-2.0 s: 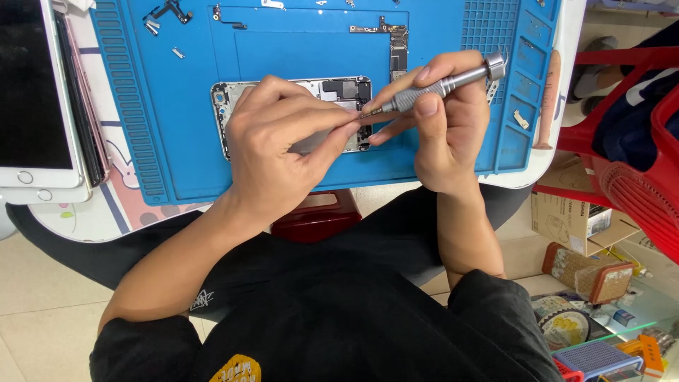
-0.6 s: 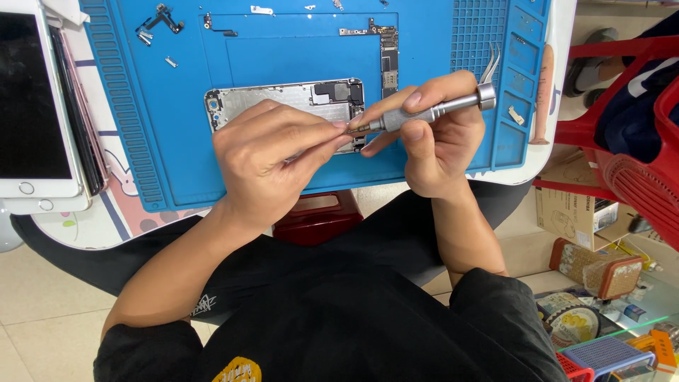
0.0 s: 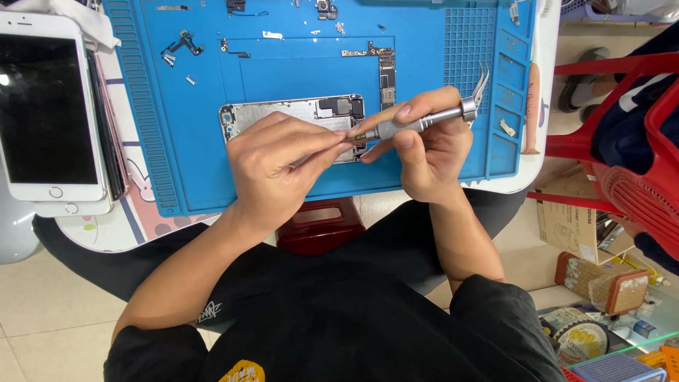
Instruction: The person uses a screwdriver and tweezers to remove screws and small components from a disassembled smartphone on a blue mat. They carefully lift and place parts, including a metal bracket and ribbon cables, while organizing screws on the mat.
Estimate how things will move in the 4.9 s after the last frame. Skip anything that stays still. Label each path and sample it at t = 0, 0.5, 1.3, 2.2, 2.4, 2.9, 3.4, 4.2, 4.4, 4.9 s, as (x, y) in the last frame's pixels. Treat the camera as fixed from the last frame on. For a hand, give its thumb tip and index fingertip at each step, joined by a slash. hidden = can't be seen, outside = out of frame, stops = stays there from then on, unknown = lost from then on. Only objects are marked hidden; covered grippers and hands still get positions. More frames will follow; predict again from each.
silver precision screwdriver: (412, 124) (412, 125) (440, 101) (415, 90) (407, 92) (400, 90) (396, 91) (400, 88) (402, 87) (391, 95)
left hand: (351, 140)/(343, 136) (352, 141)/(342, 136) (358, 134)/(343, 123) (338, 95)/(343, 90) (345, 100)/(343, 91) (345, 94)/(346, 94) stops
right hand: (405, 131)/(402, 117) (405, 132)/(403, 118) (436, 104)/(437, 89) (404, 91)/(407, 79) (392, 94)/(397, 85) (388, 91)/(390, 83) (382, 95)/(385, 84) (386, 92)/(389, 82) (388, 90)/(392, 80) (375, 98)/(380, 85)

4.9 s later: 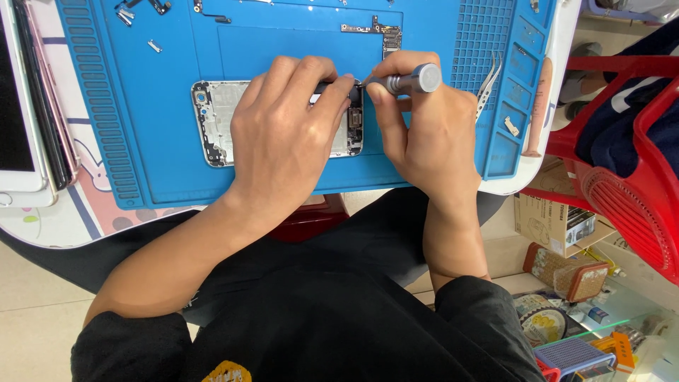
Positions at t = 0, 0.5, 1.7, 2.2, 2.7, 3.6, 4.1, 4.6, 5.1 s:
left hand: (342, 79)/(345, 78) (337, 79)/(333, 100) (336, 79)/(335, 97) (341, 81)/(335, 97) (338, 83)/(334, 98) (342, 83)/(336, 95) (340, 81)/(336, 95) (342, 85)/(336, 94) (340, 80)/(341, 77)

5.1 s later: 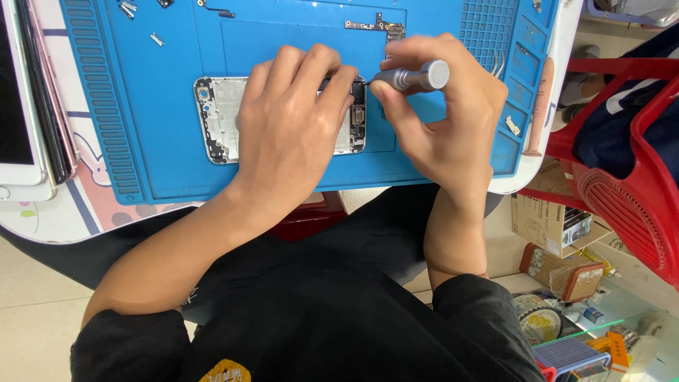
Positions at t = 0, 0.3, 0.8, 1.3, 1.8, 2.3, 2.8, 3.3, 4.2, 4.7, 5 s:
silver precision screwdriver: (403, 80) (408, 78) (407, 75) (402, 72) (412, 75) (417, 84) (407, 75) (404, 72) (400, 82) (406, 79) (404, 76)
right hand: (379, 73)/(391, 54) (384, 66)/(399, 67) (368, 72)/(389, 62) (358, 77)/(408, 61) (382, 60)/(412, 67) (401, 82)/(422, 84) (352, 78)/(418, 64) (381, 64)/(401, 60) (384, 56)/(392, 72) (376, 54)/(408, 72) (392, 60)/(405, 67)

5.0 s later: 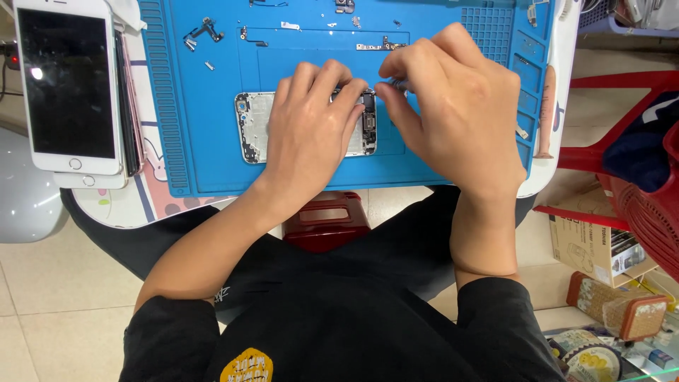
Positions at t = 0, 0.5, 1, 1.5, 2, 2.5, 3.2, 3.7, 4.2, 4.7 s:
silver precision screwdriver: (400, 83) (399, 90) (400, 83) (466, 84) (557, 81) (580, 71) (412, 89) (226, 37) outside hidden
opened silver phone housing: (306, 125) (306, 125) (304, 125) (304, 125) (302, 125) (303, 127) (319, 122) (315, 131) (315, 119) (320, 119)
left hand: (357, 99)/(358, 91) (357, 101)/(358, 88) (356, 101)/(359, 86) (386, 159)/(353, 80) (388, 164)/(356, 91) (367, 108)/(363, 95) (380, 121)/(375, 89) (371, 157)/(340, 95) (367, 153)/(354, 111) (366, 158)/(346, 119)
right hand: (390, 71)/(399, 75) (393, 74)/(398, 84) (376, 70)/(393, 64) (434, 75)/(461, 65) (561, 70)/(586, 74) (583, 59)/(603, 57) (405, 87)/(407, 56) (202, 49)/(223, 54) outside unknown

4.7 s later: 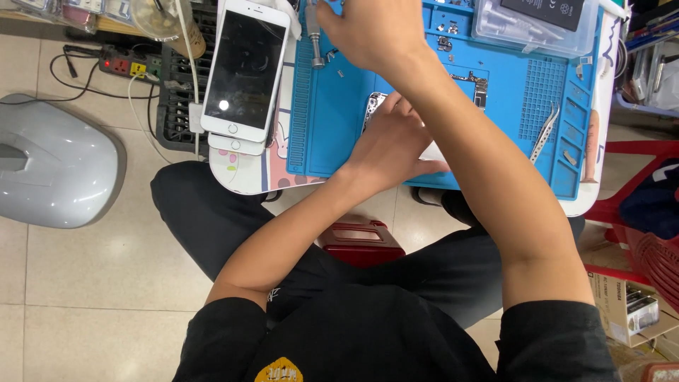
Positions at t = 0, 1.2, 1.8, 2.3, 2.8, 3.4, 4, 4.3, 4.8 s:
opened silver phone housing: (414, 127) (416, 106) stops
curved metal tweezers: (543, 136) (553, 122) (459, 16) (436, 2) (442, 5) (450, 8) (488, 83) (521, 91) (519, 119)
tiny metal bracket: hidden hidden hidden hidden hidden (404, 10) (440, 75) (443, 72) (480, 110)
left hand: (447, 163)/(435, 130) (431, 136)/(423, 134) (429, 131)/(421, 135) (431, 133)/(423, 136) (433, 135)/(425, 133) (440, 131)/(432, 115) (433, 72)/(438, 63) (440, 76)/(444, 68) (474, 111)/(488, 103)

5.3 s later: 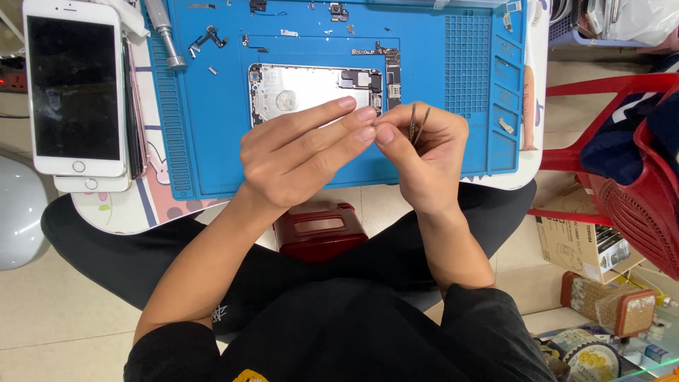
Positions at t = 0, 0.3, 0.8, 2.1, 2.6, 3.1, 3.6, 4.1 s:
curved metal tweezers: (415, 129) (411, 126) (410, 122) (418, 115) (417, 113) (418, 115) (419, 114) (397, 128)
tiny metal bracket: (375, 123) (368, 120) (369, 112) (363, 107) (367, 108) (368, 110) (369, 107) (350, 128)
left hand: (363, 123)/(370, 126) (365, 116)/(365, 113) (369, 118)/(367, 114) (353, 103)/(357, 104) (356, 105)/(357, 108) (358, 106)/(357, 107) (365, 106)/(362, 100) (332, 130)/(330, 119)
right hand: (379, 126)/(376, 129) (378, 119)/(375, 127) (376, 115)/(374, 109) (404, 110)/(404, 109) (401, 107)/(401, 107) (405, 107)/(404, 108) (404, 104)/(404, 109) (380, 118)/(379, 122)

